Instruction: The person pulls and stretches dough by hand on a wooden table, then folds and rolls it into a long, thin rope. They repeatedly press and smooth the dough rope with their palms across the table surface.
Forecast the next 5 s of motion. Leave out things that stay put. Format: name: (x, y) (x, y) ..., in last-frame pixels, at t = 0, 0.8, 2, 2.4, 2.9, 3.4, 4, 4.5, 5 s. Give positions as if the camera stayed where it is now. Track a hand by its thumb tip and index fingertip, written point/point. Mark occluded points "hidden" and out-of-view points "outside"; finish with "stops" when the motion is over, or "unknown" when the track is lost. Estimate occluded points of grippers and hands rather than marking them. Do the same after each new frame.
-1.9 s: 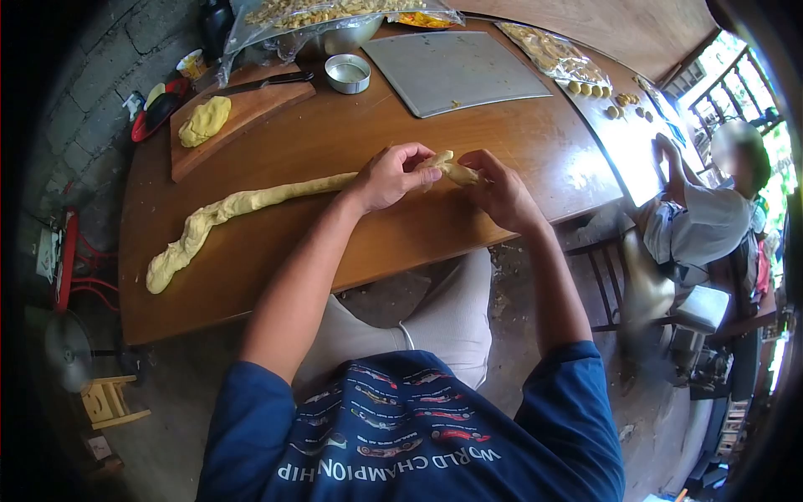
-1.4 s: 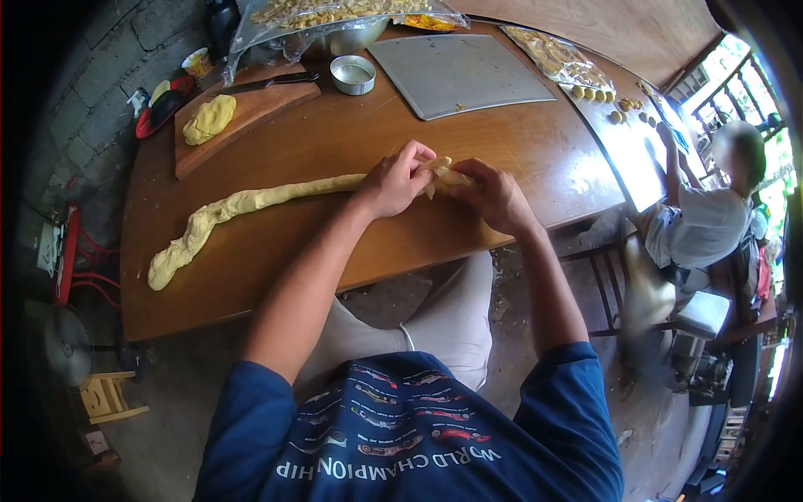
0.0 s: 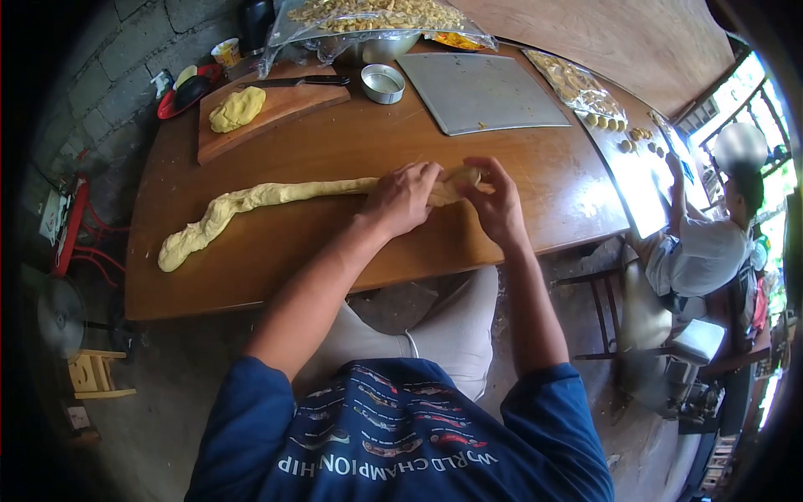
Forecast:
long yellow dough rope: (301, 191) (311, 189) (317, 191) (304, 190) (308, 189) (319, 189) (329, 178) (332, 192) (332, 178)
left hand: (437, 206)/(435, 170) (418, 192)/(433, 182) (424, 222)/(438, 199) (388, 185)/(381, 159) (411, 197)/(411, 179) (397, 193)/(410, 182) (426, 136)/(407, 111) (449, 236)/(448, 188) (428, 141)/(416, 106)
right hand: (459, 185)/(465, 166) (460, 198)/(462, 188) (431, 176)/(441, 169) (407, 194)/(426, 163) (435, 179)/(436, 161) (470, 201)/(484, 201) (466, 122)/(491, 112) (467, 222)/(481, 189) (459, 142)/(481, 122)

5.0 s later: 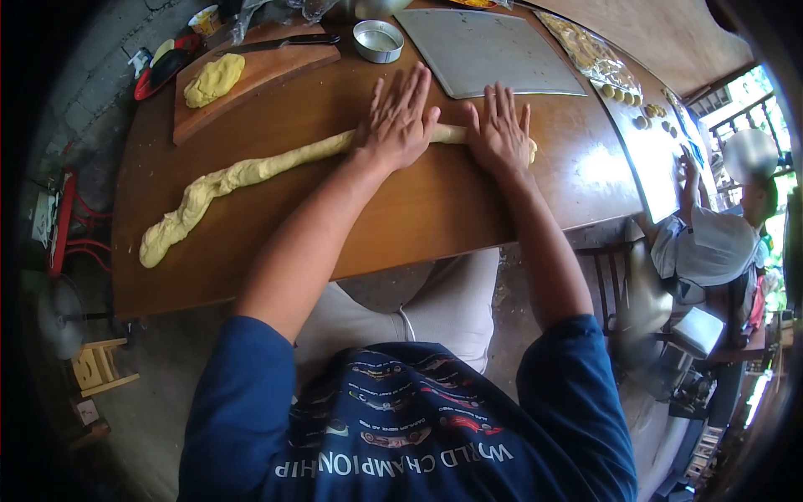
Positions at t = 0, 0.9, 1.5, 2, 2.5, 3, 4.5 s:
long yellow dough rope: (320, 149) (337, 151) (322, 148) (346, 151) (354, 149) (339, 149) (295, 169)
left hand: (431, 106)/(417, 65) (443, 119)/(428, 79) (426, 138)/(425, 97) (488, 157)/(479, 118) (471, 131)/(465, 104) (454, 124)/(442, 97) (384, 176)/(381, 155)
right hand: (467, 107)/(492, 86) (499, 122)/(520, 104) (428, 126)/(447, 103) (495, 117)/(512, 107) (483, 130)/(497, 114) (484, 126)/(508, 107) (393, 110)/(391, 113)

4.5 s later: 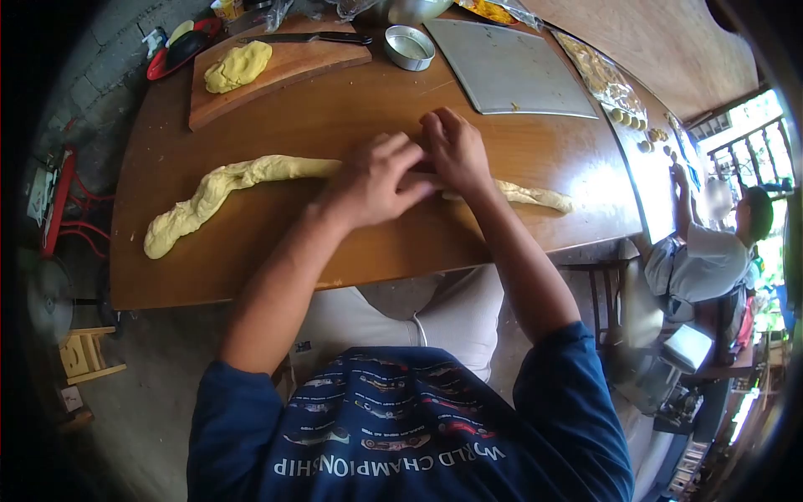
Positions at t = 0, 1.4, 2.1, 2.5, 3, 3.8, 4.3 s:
long yellow dough rope: (326, 168) (300, 168) (296, 168) (294, 171) (274, 173) (391, 167) (359, 172)
left hand: (419, 185)/(418, 164) (375, 173)/(372, 154) (368, 180)/(371, 160) (247, 180)/(247, 158) (205, 218)/(192, 176) (318, 208)/(294, 188) (227, 196)/(218, 167)
right hand: (430, 121)/(426, 122) (407, 125)/(416, 116) (456, 128)/(463, 114) (475, 182)/(476, 161) (292, 184)/(301, 159) (544, 168)/(549, 156) (370, 179)/(374, 146)

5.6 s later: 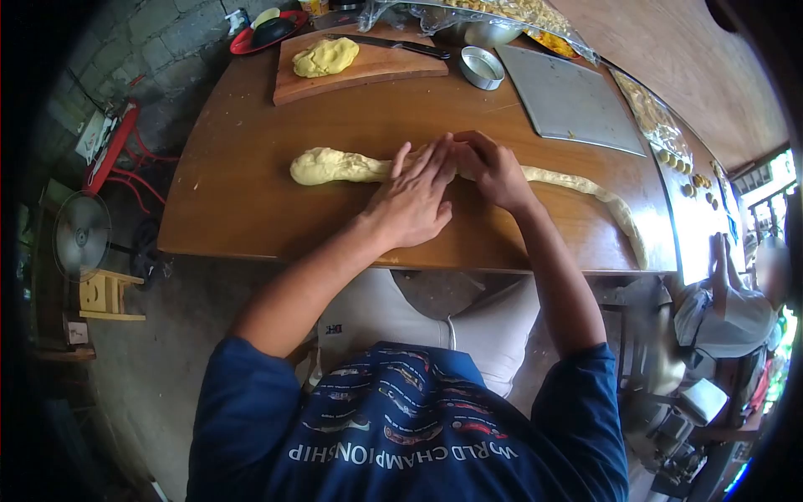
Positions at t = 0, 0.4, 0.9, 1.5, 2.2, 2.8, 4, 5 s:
long yellow dough rope: (458, 172) (456, 167) (462, 169) (468, 176) (465, 183) (464, 179) (497, 208) (413, 149)
left hand: (445, 202)/(451, 149) (437, 180)/(441, 157) (453, 176)/(444, 155) (448, 171)/(451, 151) (443, 182)/(452, 169) (458, 186)/(450, 147) (348, 185)/(347, 158) (325, 99)/(325, 104)
right hand: (462, 156)/(452, 149) (466, 170)/(464, 158) (471, 169)/(468, 160) (471, 179)/(471, 162) (470, 194)/(472, 177) (469, 170)/(477, 157) (423, 206)/(427, 184) (372, 90)/(388, 101)

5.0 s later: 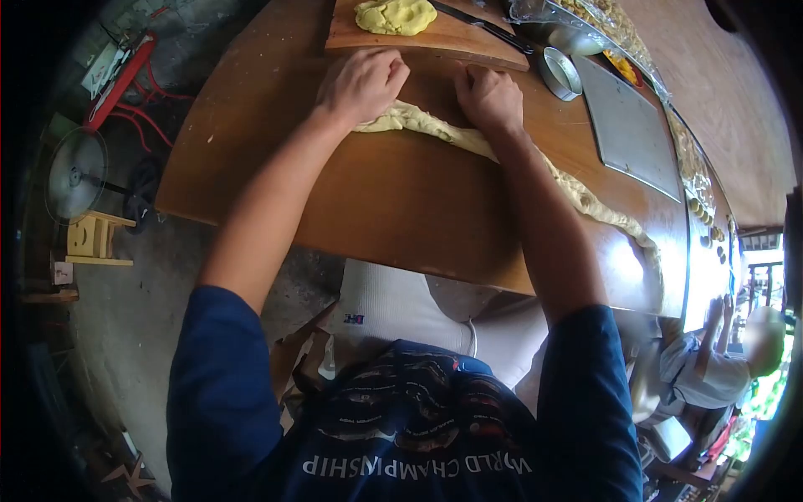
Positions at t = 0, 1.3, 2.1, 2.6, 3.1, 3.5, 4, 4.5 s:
long yellow dough rope: (487, 147) (495, 144) (507, 152) (501, 155) (490, 152) stops
left hand: (399, 63)/(394, 69) (379, 85)/(374, 75) (340, 169)/(331, 158) (312, 179)/(312, 151) (306, 113)/(300, 109) (303, 149)/(300, 130) (327, 123)/(330, 109) (327, 97)/(331, 73)
right hand: (455, 68)/(465, 84) (387, 88)/(391, 81) (363, 172)/(384, 143) (309, 173)/(328, 147) (329, 92)/(341, 95) (341, 132)/(344, 127) (336, 118)/(359, 129) (328, 86)/(334, 77)

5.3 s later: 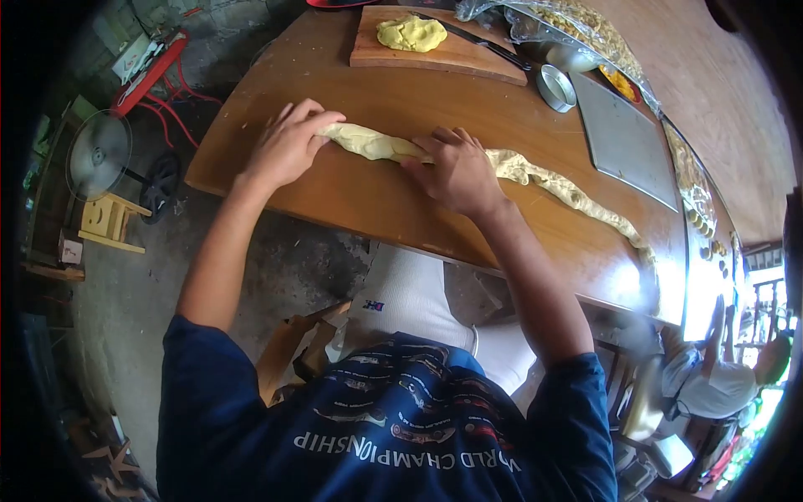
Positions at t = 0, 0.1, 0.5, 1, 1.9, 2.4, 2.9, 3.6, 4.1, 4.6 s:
left hand: (323, 138)/(338, 118) (338, 142)/(359, 117) (375, 84)/(374, 68) (351, 158)/(351, 115) (496, 148)/(498, 134) (488, 144)/(486, 132) (486, 142)/(487, 131) (362, 159)/(364, 127) stops
right hand: (407, 167)/(416, 147) (391, 152)/(401, 137) (401, 78)/(414, 72) (374, 158)/(383, 120) (576, 212)/(569, 214) (587, 210)/(571, 225) (583, 214)/(571, 222) (568, 218)/(565, 223) stops

